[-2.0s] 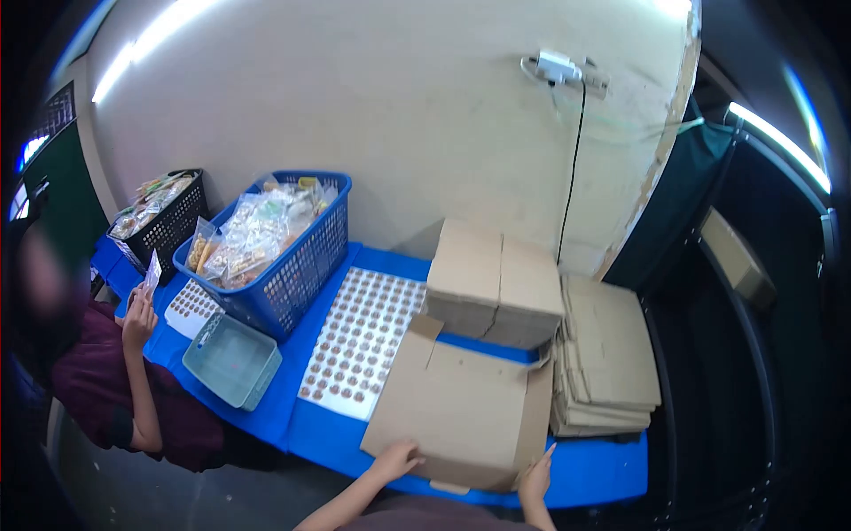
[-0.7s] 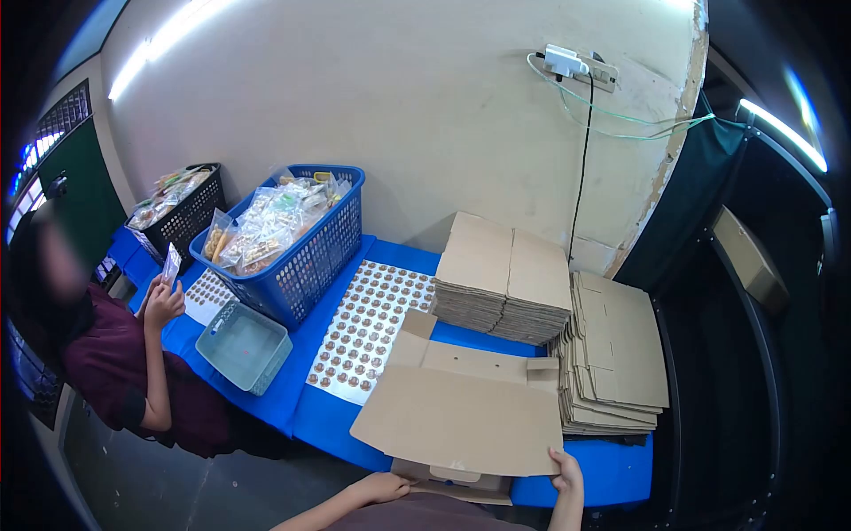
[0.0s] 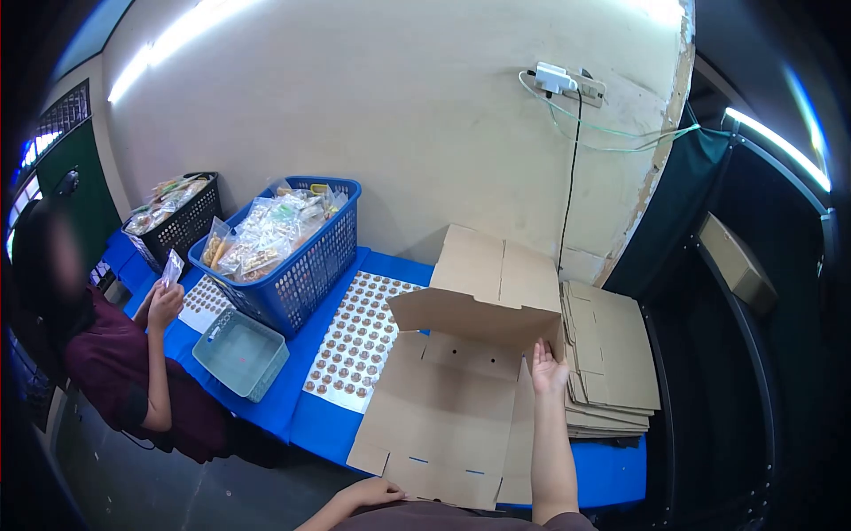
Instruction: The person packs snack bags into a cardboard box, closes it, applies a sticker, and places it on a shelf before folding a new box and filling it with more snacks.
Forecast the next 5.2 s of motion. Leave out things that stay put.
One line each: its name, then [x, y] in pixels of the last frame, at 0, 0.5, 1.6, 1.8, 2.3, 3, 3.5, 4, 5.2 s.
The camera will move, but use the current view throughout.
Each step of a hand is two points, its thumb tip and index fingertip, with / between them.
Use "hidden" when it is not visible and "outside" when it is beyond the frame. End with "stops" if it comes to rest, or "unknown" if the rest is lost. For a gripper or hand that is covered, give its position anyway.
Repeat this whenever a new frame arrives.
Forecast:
cardboard box with hinged lid: [455, 396] [458, 376] [460, 384] [456, 382] [457, 384] [463, 384] [446, 373] [447, 373] [473, 381]
left hand: [407, 496]/[399, 498] [393, 490]/[404, 479] [369, 466]/[362, 442] [361, 465]/[358, 441] [355, 466]/[354, 440] [366, 469]/[374, 450] [360, 468]/[353, 457] [361, 468]/[352, 454] [402, 463]/[405, 450]
right hand: [565, 349]/[551, 339] [477, 401]/[485, 384] [472, 422]/[477, 405] [507, 397]/[514, 381] [516, 375]/[528, 353] [473, 388]/[475, 375] [392, 331]/[398, 315] [392, 342]/[398, 347] [456, 489]/[461, 464]

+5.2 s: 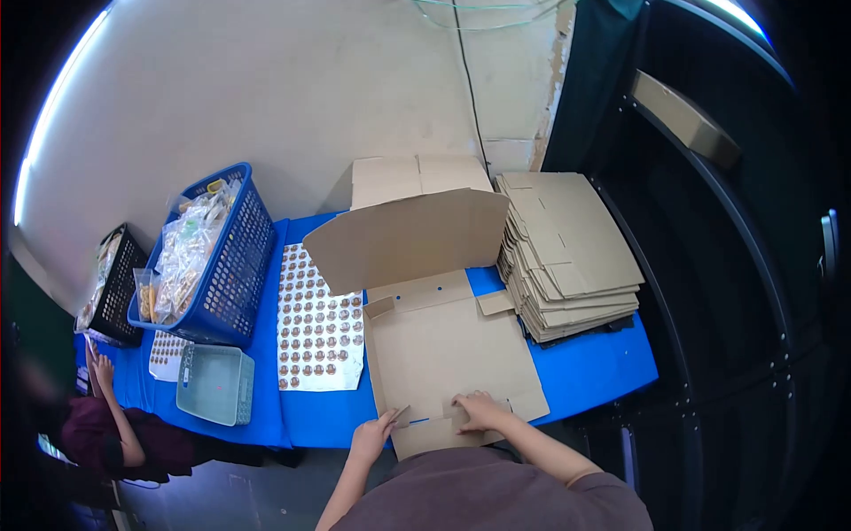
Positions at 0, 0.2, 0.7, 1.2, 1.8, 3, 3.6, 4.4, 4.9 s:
cardboard box with hinged lid: [432, 316] [430, 313] [430, 319] [432, 321] [424, 320] [423, 302] [421, 303] [419, 311] [419, 317]
left hand: [395, 427]/[393, 413] [388, 430]/[389, 409] [392, 442]/[412, 431] [394, 451]/[406, 442] [396, 448]/[409, 441] [403, 409]/[411, 404] [425, 417]/[422, 410] [410, 421]/[411, 423] [352, 318]/[345, 306]
right hand: [460, 432]/[455, 404] [464, 437]/[465, 426] [481, 410]/[489, 417] [537, 405]/[552, 384] [529, 393]/[523, 389] [447, 408]/[446, 401] [447, 410]/[440, 396] [468, 288]/[477, 295] [470, 291]/[469, 296]

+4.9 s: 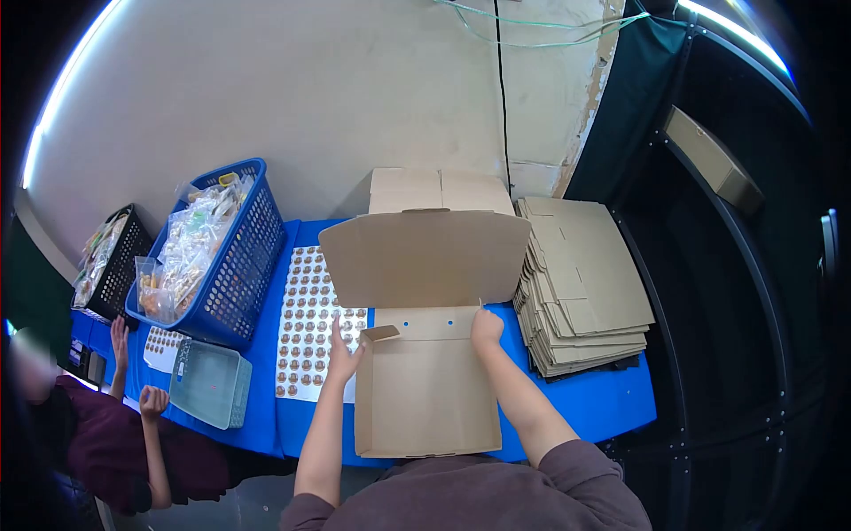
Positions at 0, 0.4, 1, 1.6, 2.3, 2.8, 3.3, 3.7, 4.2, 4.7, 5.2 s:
cardboard box with hinged lid: [425, 339] [428, 337] [427, 335] [432, 343] [427, 331] [406, 311] stops
clear bag of small beige snacks: hidden hidden hidden hidden hidden hidden hidden hidden [183, 263] [156, 244] [145, 247]
left hand: [358, 337]/[351, 323] [379, 323]/[372, 332] [372, 314]/[370, 327] [377, 412]/[369, 398] [379, 400]/[367, 380] [310, 397]/[291, 374] [222, 362]/[205, 342] [181, 294]/[168, 273] [187, 298]/[186, 265] [161, 262]/[147, 244] [160, 257]/[137, 253]
right hand: [481, 319]/[479, 323] [482, 320]/[480, 323] [467, 316]/[477, 320] [495, 401]/[501, 388] [499, 386]/[504, 374] [455, 404]/[455, 373] [418, 392]/[414, 371] [428, 392]/[434, 349] [238, 319]/[223, 289] [208, 285]/[201, 268] [200, 292]/[199, 262]

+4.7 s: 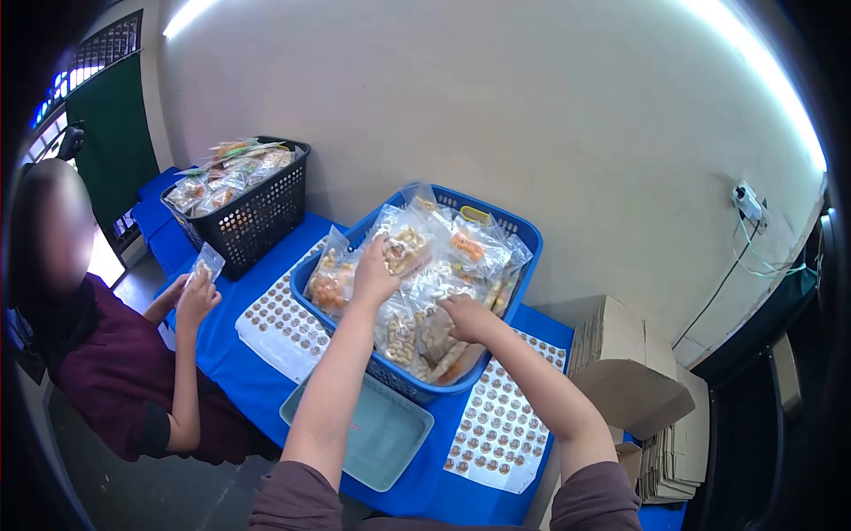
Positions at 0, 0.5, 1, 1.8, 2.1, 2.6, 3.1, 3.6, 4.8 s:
clear bag of yellowish snacks: hidden [429, 326] [441, 295] [486, 291] [492, 300] [476, 332] [579, 468] [619, 494] [618, 495]
clear bag of white snacks: hidden hidden hidden hidden [512, 276] [519, 294] [626, 445] [616, 468] [617, 465]
clear bag of small beige snacks: [403, 247] [384, 239] [377, 254] [383, 248] [376, 264] stops
left hand: [397, 272]/[387, 236] [397, 264]/[359, 234] [368, 234]/[336, 219] [401, 249]/[380, 246] [399, 257]/[341, 242] [471, 331]/[460, 305] [562, 468]/[566, 453] [612, 500]/[609, 495] [620, 492]/[615, 489]
right hand: [451, 337]/[440, 308] [430, 336]/[426, 293] [450, 291]/[452, 277] [513, 259]/[504, 258] [526, 277]/[519, 268] [524, 294]/[516, 289] [645, 427]/[630, 423] [621, 501]/[617, 490] [624, 494]/[616, 487]

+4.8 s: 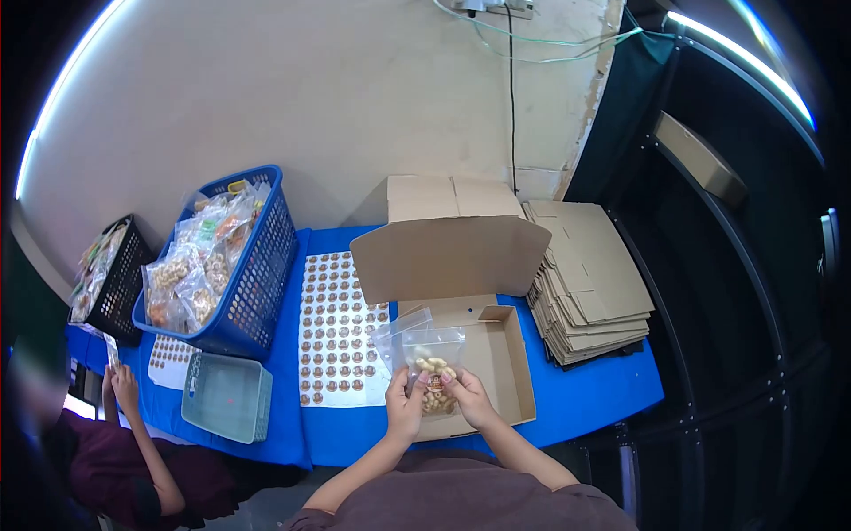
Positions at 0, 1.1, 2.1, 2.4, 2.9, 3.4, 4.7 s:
clear bag of yellowish snacks: [435, 377] [430, 399] [431, 373] [427, 382] [418, 402] [420, 393] [428, 378]
clear bag of white snacks: [406, 342] [413, 349] [424, 336] [420, 338] [416, 346] [422, 345] [430, 339]
left hand: [424, 374]/[426, 371] [431, 378]/[431, 375] [429, 365]/[434, 356] [417, 367]/[423, 363] [388, 367]/[402, 356] [431, 390]/[423, 366] [428, 377]/[432, 380]
right hand: [444, 374]/[434, 367] [441, 378]/[438, 373] [431, 366]/[432, 351] [428, 371]/[435, 360] [444, 367]/[432, 363] [426, 377]/[430, 355] [445, 373]/[439, 367]

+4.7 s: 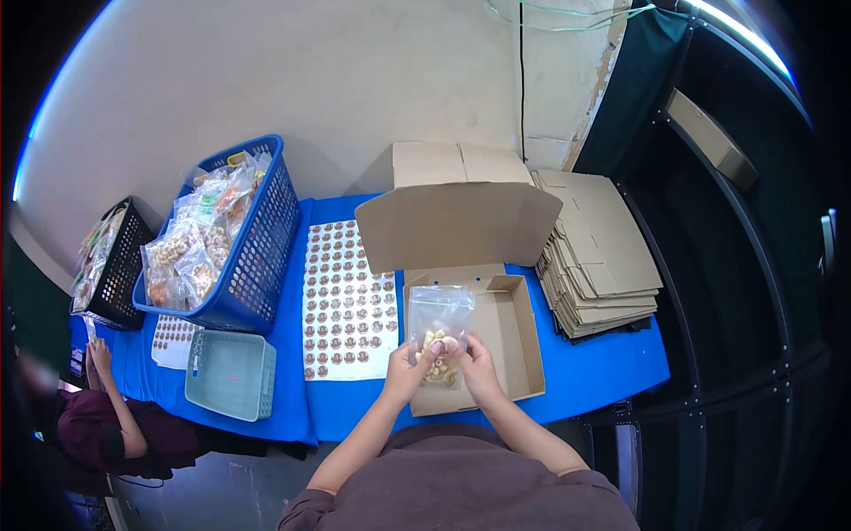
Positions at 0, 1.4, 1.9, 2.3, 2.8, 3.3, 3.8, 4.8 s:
clear bag of yellowish snacks: [440, 349] [432, 380] [439, 397] stops
clear bag of white snacks: [439, 308] [367, 326] [398, 331] [423, 341] [435, 345] [434, 347] [448, 355] [448, 356]
left hand: [437, 348]/[441, 351] [385, 344]/[379, 326] [403, 345]/[385, 319] [415, 346]/[405, 320] [425, 341]/[419, 319] [421, 348]/[414, 323] [459, 380]/[440, 331] [439, 360]/[431, 332]
right hand: [455, 344]/[448, 338] [433, 369]/[438, 378] [428, 339]/[443, 326] [432, 338]/[426, 331] [448, 337]/[438, 335] [448, 344]/[435, 343] [456, 349]/[447, 341] [465, 350]/[453, 344]

